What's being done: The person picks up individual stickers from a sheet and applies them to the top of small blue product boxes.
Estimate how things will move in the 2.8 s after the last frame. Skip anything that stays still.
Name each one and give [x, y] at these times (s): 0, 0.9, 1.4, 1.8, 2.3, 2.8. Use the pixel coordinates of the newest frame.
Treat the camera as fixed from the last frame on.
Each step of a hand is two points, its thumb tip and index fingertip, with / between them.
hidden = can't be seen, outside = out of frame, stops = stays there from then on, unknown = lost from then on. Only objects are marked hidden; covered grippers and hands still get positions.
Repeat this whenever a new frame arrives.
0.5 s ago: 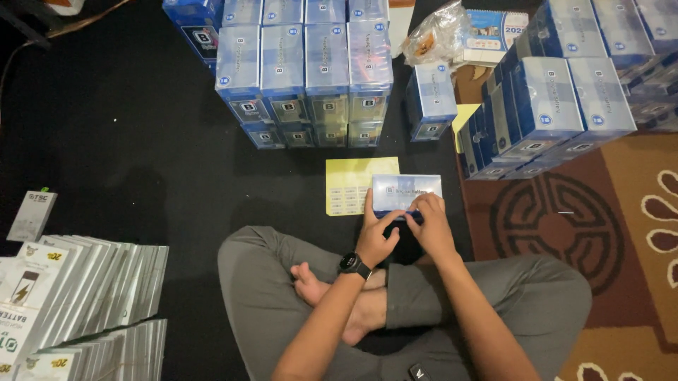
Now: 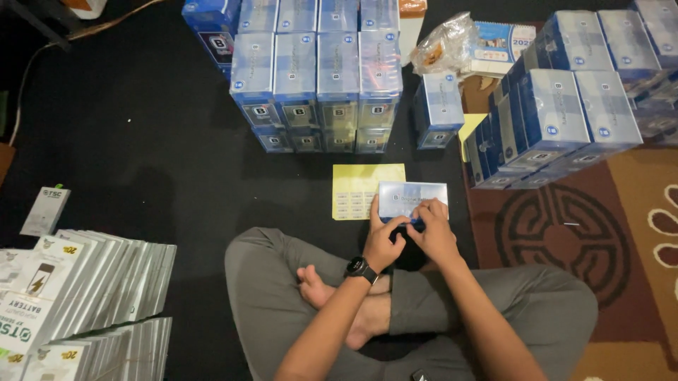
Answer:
left hand: [398, 234]/[408, 220] [401, 231]/[409, 217] [409, 225]/[412, 219] stops

